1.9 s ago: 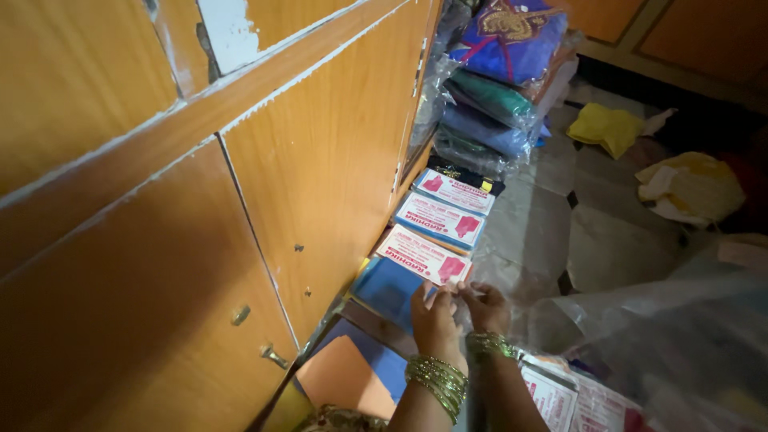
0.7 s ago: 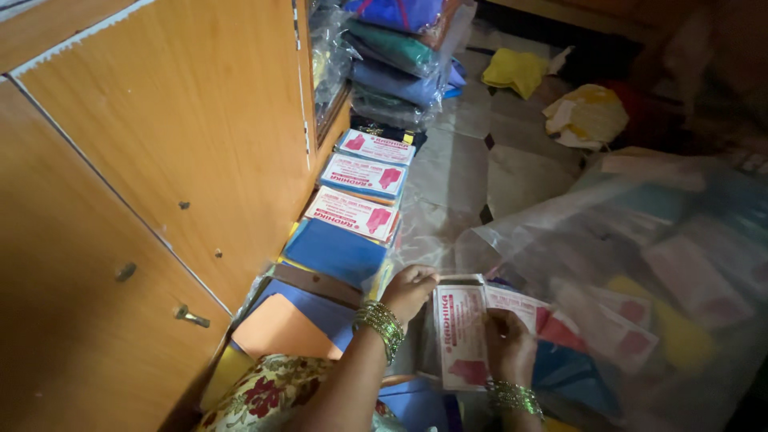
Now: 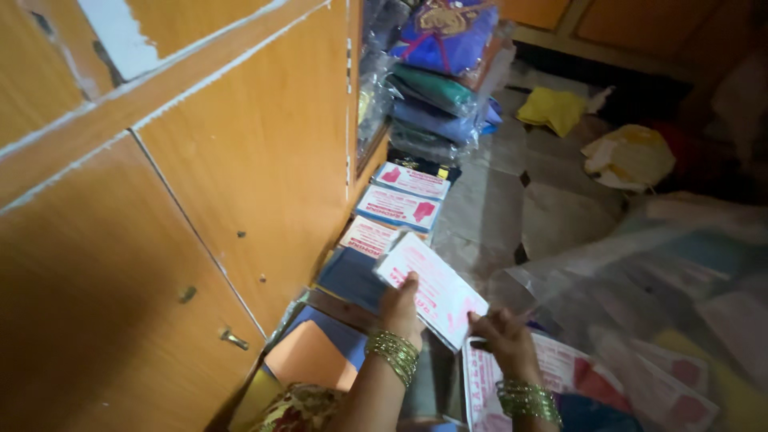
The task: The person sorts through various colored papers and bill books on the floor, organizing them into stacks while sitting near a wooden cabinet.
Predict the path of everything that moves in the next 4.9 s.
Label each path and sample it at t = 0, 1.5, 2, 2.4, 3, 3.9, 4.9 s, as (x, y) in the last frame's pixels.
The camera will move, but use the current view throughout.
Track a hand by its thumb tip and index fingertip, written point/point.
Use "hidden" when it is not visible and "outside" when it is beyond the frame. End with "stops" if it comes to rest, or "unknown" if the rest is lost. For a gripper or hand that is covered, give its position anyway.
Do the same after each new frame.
white packet with pink print: (432, 290) (382, 238) stops
pale packet with pink print: (482, 386) (490, 372) (457, 307) (426, 290) (421, 289) (415, 253) (415, 257)
rust-orange packet: hidden hidden hidden (506, 353) (495, 308) (455, 311) (369, 284)
left hand: (418, 274)/(424, 272) (440, 293)/(439, 288) (452, 295)/(453, 302) (421, 283)/(421, 271) (417, 281)/(420, 274) (417, 261)/(423, 251) (402, 250)/(412, 247)
right hand: (473, 314)/(476, 321) (502, 366)/(508, 362) (541, 332)/(532, 326) (475, 385)/(510, 348) (491, 342)/(493, 317) (466, 343)/(473, 328) (486, 341)/(496, 324)

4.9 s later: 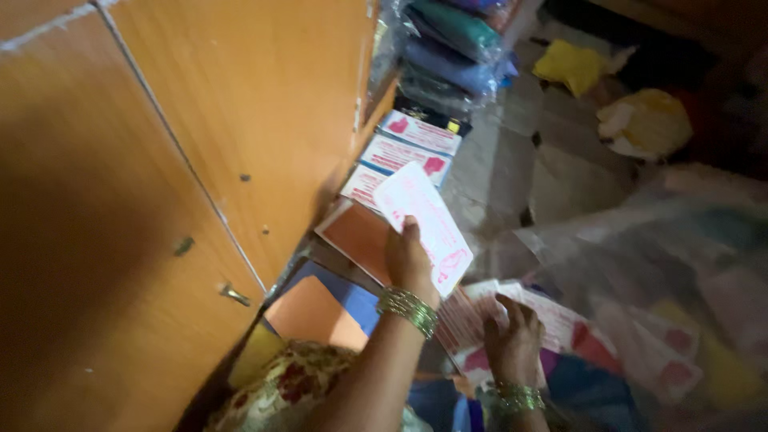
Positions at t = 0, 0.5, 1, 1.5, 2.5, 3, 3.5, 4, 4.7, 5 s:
pale packet with pink print: (424, 228) (452, 270) (433, 260) (435, 263) hidden hidden hidden hidden hidden hidden
bright orange packet with printed label: (470, 324) (475, 341) (466, 273) (471, 267) (439, 265) (447, 277) (484, 286) (465, 272) (435, 117) (410, 135)
olive packet with printed label: (501, 354) (501, 354) (501, 354) (501, 354) (501, 354) (557, 320) (505, 323) hidden hidden hidden
left hand: (408, 219)/(417, 216) (444, 258)/(447, 256) (440, 254)/(443, 250) (445, 250)/(454, 239) (429, 250)/(434, 250) (437, 257)/(440, 250) (479, 299)/(480, 278) (450, 270)/(450, 260) (419, 239)/(409, 231) (427, 257)/(418, 252)
right hand: (485, 315)/(497, 298) (462, 370)/(489, 329) (486, 314)/(493, 295) (468, 325)/(472, 301) (514, 336)/(515, 324) (546, 329)/(542, 324) (478, 302)/(485, 276) (477, 303)/(470, 295) (450, 141)/(457, 140) (434, 149)/(443, 158)

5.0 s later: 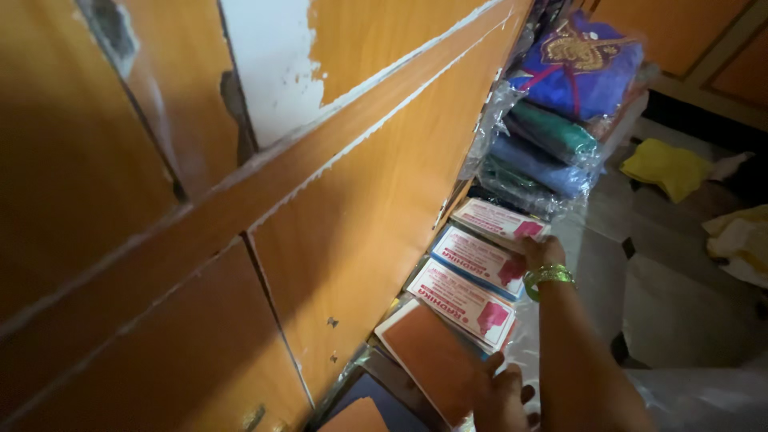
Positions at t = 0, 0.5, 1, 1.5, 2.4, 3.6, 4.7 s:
blue-edged packet with pink print: outside outside outside outside outside (553, 414) (502, 256)
left hand: (511, 374)/(498, 361) (521, 368)/(511, 355) (564, 431)/(558, 414) outside (561, 420)/(559, 414) (524, 369)/(518, 349) (511, 355)/(483, 344)
right hand: (521, 238)/(530, 247) (617, 340)/(608, 325) outside outside outside outside (533, 280)/(535, 269)

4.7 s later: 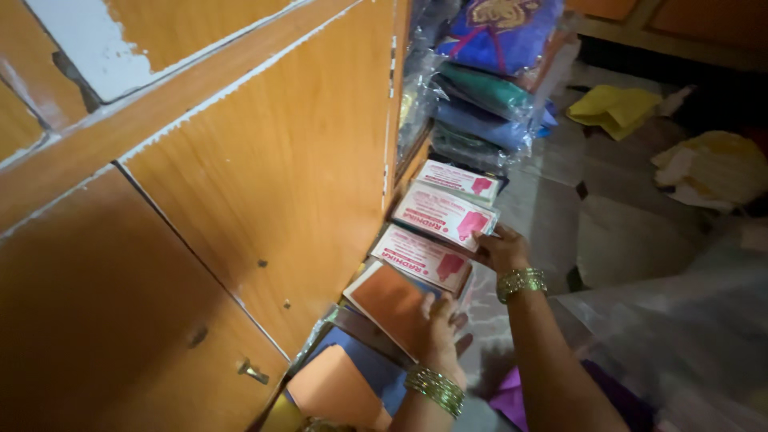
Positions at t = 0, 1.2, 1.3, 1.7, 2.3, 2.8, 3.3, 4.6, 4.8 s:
magenta and green folded cloth: (510, 398) (510, 398) (510, 398) (548, 408) (533, 427) outside stops
dark purple folded cloth: (614, 394) (614, 394) (614, 394) (614, 394) (614, 394) (614, 394) (590, 375) outside outside
left hand: (449, 297)/(433, 295) (459, 301)/(462, 297) (463, 305)/(461, 299) (489, 318)/(490, 312) (481, 320)/(483, 313) (477, 317)/(479, 307) (477, 319)/(478, 308) (479, 320)/(482, 312) (490, 328)/(490, 324)
right hand: (476, 233)/(480, 224) (440, 242)/(458, 229) (450, 246)/(467, 227) (568, 408)/(579, 374) outside/(547, 411) (514, 401)/(517, 381) (583, 402)/(601, 364) outside (619, 420)/(620, 403)

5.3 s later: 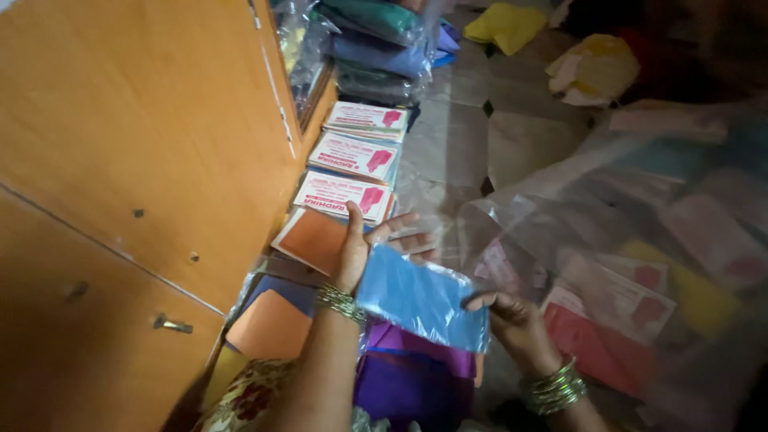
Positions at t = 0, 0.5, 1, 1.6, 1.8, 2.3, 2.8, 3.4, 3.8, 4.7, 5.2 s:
blue plastic-wrapped packet: (422, 298) (445, 300) (348, 202) (323, 228) (329, 233) (325, 238) stops
coral-red packet: (598, 348) (598, 348) (598, 348) (598, 348) (598, 348) (598, 348) (598, 348) (608, 310) (652, 343) (472, 244) (477, 247)
bunch of white printed packets: (618, 295) (618, 295) (618, 295) (618, 295) (618, 295) (618, 295) (618, 295) (566, 303) (542, 276) (497, 252) (497, 252)
left hand: (349, 203)/(417, 217) (420, 271)/(408, 249) (366, 250)/(366, 231) (389, 275)/(390, 271) (374, 259)/(376, 257) (399, 249)/(393, 213) (460, 315)/(462, 286) (464, 293)/(464, 270) (451, 282)/(448, 259) (436, 275)/(424, 258) (420, 235)/(428, 220)
right hand: (479, 312)/(469, 306) (489, 310)/(473, 283) (385, 208)/(375, 188) (359, 220)/(360, 212) (374, 243)/(373, 238) (503, 293)/(505, 278) (520, 288)/(522, 275) (578, 338)/(577, 275) (534, 331)/(540, 290) (441, 279)/(445, 257) (454, 267)/(460, 250)

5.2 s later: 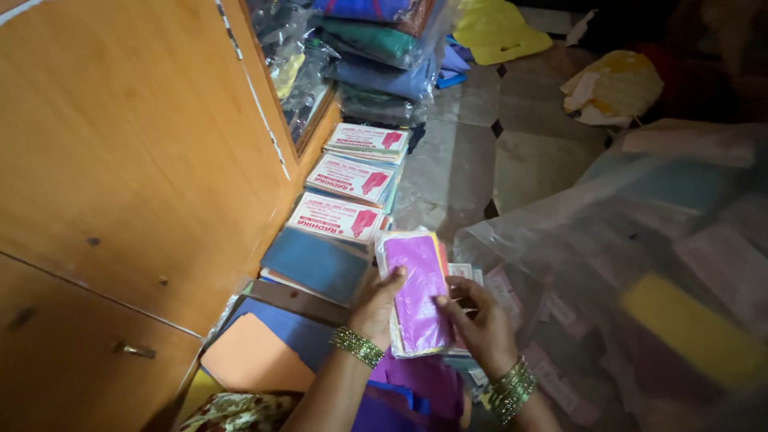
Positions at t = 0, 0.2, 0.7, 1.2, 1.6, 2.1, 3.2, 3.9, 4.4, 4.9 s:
coral-red packet: (420, 294) (426, 299) (412, 300) (418, 278) (414, 276) (410, 273) (446, 301) (437, 261) (356, 240) (350, 215)
purple plastic-wrapped packet: (416, 294) (432, 299) (474, 299) (433, 286) (478, 294) (432, 293) hidden hidden hidden hidden
yellow plastic-wrapped packet: (440, 262) (443, 275) (448, 305) (424, 271) (420, 303) (423, 293) hidden hidden hidden hidden
left hand: (400, 266)/(413, 249) (412, 271)/(428, 246) (423, 284)/(418, 266) (423, 278)/(431, 266) (393, 267)/(421, 258) (415, 273)/(433, 261) (391, 262)/(423, 257) (425, 267)/(424, 257) (334, 240)/(335, 237) (334, 255)/(331, 261)
right hand: (436, 300)/(446, 281) (415, 319)/(428, 289) (432, 328)/(439, 311) (432, 294)/(444, 296) (494, 275)/(472, 273) (411, 324)/(421, 289) (451, 305)/(448, 289) (474, 298)/(471, 277) (387, 254)/(388, 243) (376, 222)/(387, 216)

